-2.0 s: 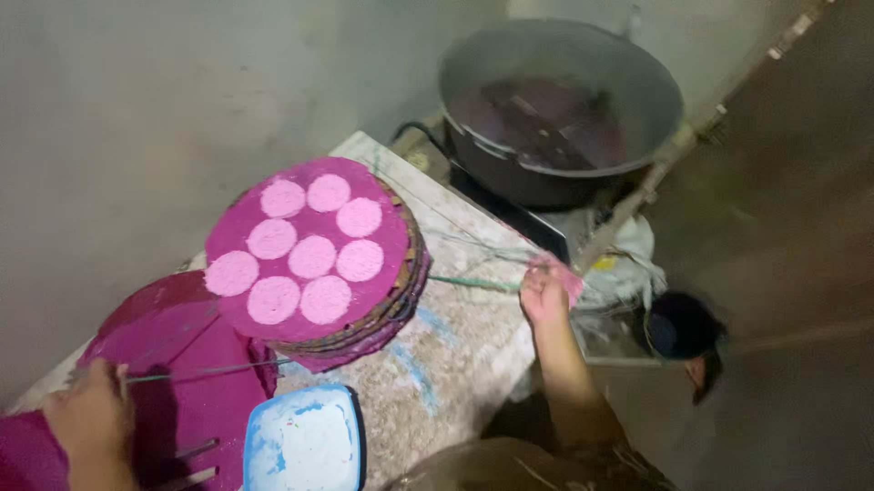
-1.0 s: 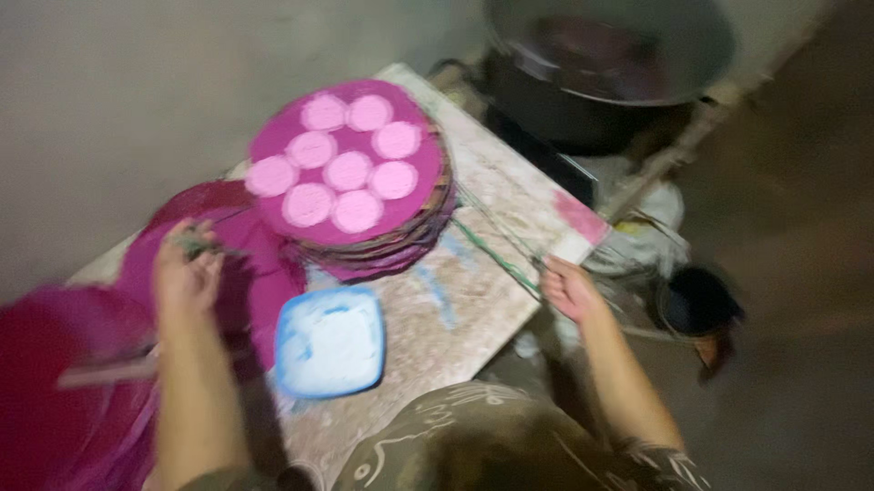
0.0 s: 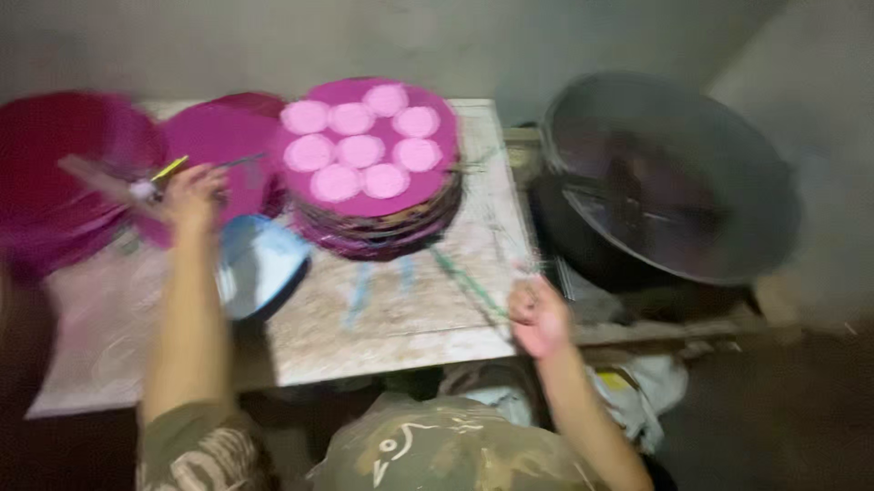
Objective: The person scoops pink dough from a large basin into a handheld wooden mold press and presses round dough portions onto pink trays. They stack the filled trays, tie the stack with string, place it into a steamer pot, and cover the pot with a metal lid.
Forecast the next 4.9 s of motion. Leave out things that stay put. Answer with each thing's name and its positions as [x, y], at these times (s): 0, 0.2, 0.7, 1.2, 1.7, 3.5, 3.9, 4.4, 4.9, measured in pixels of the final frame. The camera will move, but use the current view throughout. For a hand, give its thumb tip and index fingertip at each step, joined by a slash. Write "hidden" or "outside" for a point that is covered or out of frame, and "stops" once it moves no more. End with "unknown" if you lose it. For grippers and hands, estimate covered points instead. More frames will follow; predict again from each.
stack of woven trays with pink dough rounds: [369, 164] [393, 166] [355, 143] [313, 128] [313, 117] [836, 129] [810, 162] [793, 158] [829, 148]
left hand: [215, 160]/[208, 143] [199, 143]/[178, 127] [171, 99]/[181, 94] [263, 90]/[266, 70] [282, 94]/[288, 76] outside outside [546, 13]/outside [410, 162]/[408, 180]
right hand: [536, 277]/[532, 280] [527, 296]/[526, 293] [547, 249]/[538, 226] [451, 90]/[440, 79] [491, 87]/[480, 77] outside outside outside outside

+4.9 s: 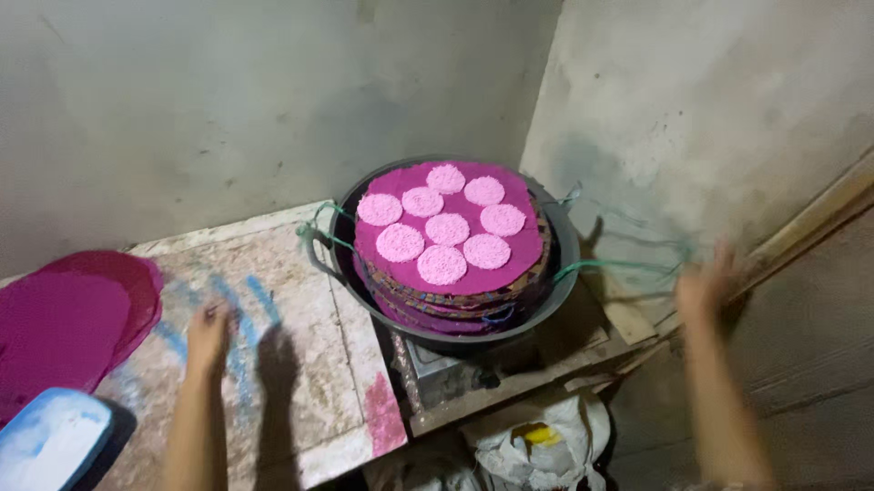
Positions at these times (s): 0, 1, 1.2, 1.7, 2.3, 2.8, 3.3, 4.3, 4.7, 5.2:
wooden dough press with brass nozzle: outside outside outside outside outside outside [71, 359] [198, 445] outside outside
left hand: [235, 290]/[241, 306] [353, 333]/[353, 323] [318, 402]/[320, 392] [302, 464]/[305, 447] outside/[162, 481] outside outside outside outside outside
right hand: [691, 254]/[719, 235] [581, 384]/[579, 383] [549, 451]/[540, 471] [440, 424]/[435, 428] [366, 469]/[358, 481] [282, 446]/[277, 449] [107, 400]/[110, 355] outside/[228, 475] outside outside

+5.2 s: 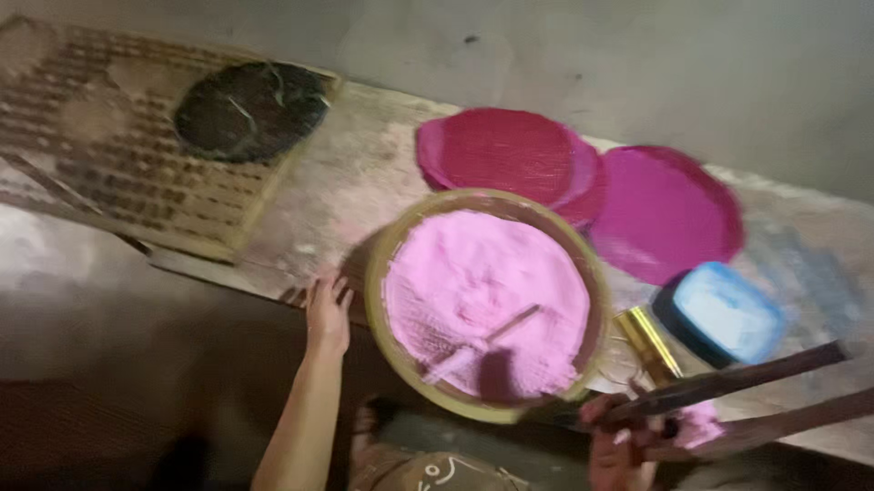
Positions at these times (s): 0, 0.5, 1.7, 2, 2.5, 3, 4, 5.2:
wooden dough press with brass nozzle: [703, 409] outside outside outside outside [864, 467] outside [564, 302]
dark woven tray with green strings: [253, 112] [253, 112] [592, 200] [662, 281] [688, 363] [730, 398] [782, 406] [782, 406]
round bright pink mesh liner: [655, 215] [655, 215] [655, 215] [655, 215] [655, 215] [655, 215] [759, 291] [806, 372]
left hand: [326, 272]/[325, 263] [245, 170]/[246, 174] [512, 205]/[515, 190] [592, 237]/[599, 221] [618, 295]/[634, 285] [646, 303]/[640, 319] [771, 373]/[764, 374] [362, 249]/[353, 213]
right hand: [633, 417]/[644, 381] outside outside outside outside outside outside [569, 347]/[598, 312]

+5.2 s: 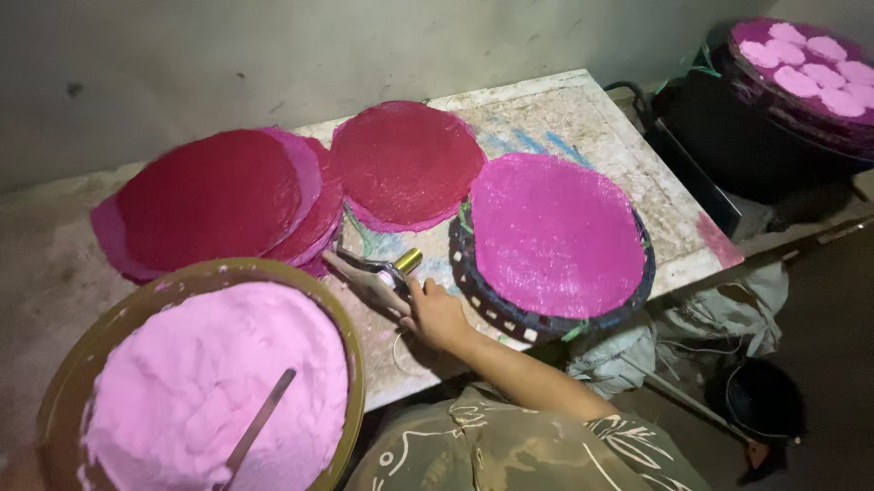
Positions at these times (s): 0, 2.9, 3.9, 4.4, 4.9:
wooden dough press with brass nozzle: [380, 284] [405, 276] stops
domed metal lid with red handle: hidden hidden outside outside [852, 65]
right hand: [403, 322]/[410, 276] outside outside outside outside

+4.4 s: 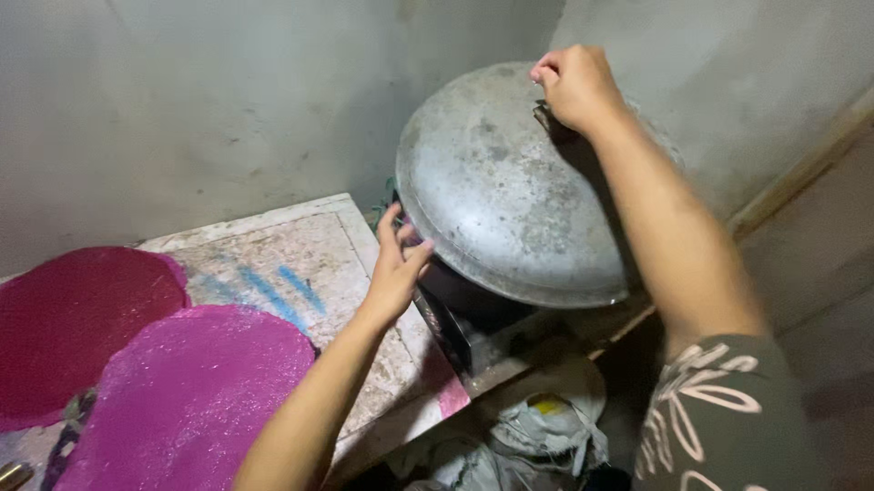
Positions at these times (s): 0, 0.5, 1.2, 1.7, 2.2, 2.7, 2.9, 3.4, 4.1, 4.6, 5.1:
domed metal lid with red handle: [533, 184] [497, 208] [481, 221] [480, 232] [478, 230] [478, 230] [479, 230] [490, 229] stops
left hand: [428, 245]/[405, 210] [467, 303]/[457, 242] [463, 309]/[455, 257] [452, 309]/[447, 261] [456, 311]/[442, 260] [459, 311]/[446, 264] [460, 312]/[447, 265] [407, 310]/[396, 292] [413, 294]/[411, 294] [393, 284]/[394, 280] [406, 272]/[404, 273]
right hand: [537, 73]/[534, 74] [484, 131]/[484, 134] [486, 143]/[489, 151] [480, 156]/[483, 163] [483, 154]/[480, 153] [484, 157]/[485, 158] [486, 160]/[487, 158] [600, 229]/[606, 212] [588, 282]/[587, 281] [589, 283]/[589, 284] [584, 269]/[584, 271]

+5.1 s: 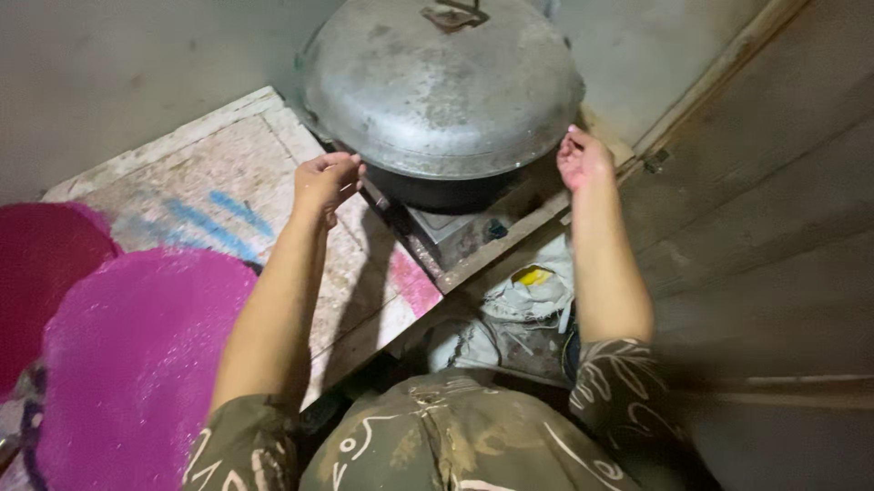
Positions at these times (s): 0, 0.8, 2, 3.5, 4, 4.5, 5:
wooden dough press with brass nozzle: outside outside outside [57, 292] [131, 351] [119, 341] [148, 324]
dark woven tray with green strings: [33, 402] [33, 402] [87, 349] [119, 328] stops
round bright pink mesh liner: [143, 368] [143, 368] [216, 294] [130, 297] stops
small white ring mold: outside outside outside [103, 387] [80, 381] stops
left hand: [354, 157]/[353, 159] [303, 221]/[299, 209] [180, 389]/[187, 363] [92, 395]/[86, 388] outside outside outside/[39, 341]
right hand: [568, 116]/[567, 118] [582, 147]/[578, 140] [306, 320]/[324, 293] [109, 404]/[90, 342] [183, 343]/[215, 384] [106, 338]/[180, 343] [130, 325]/[195, 320]

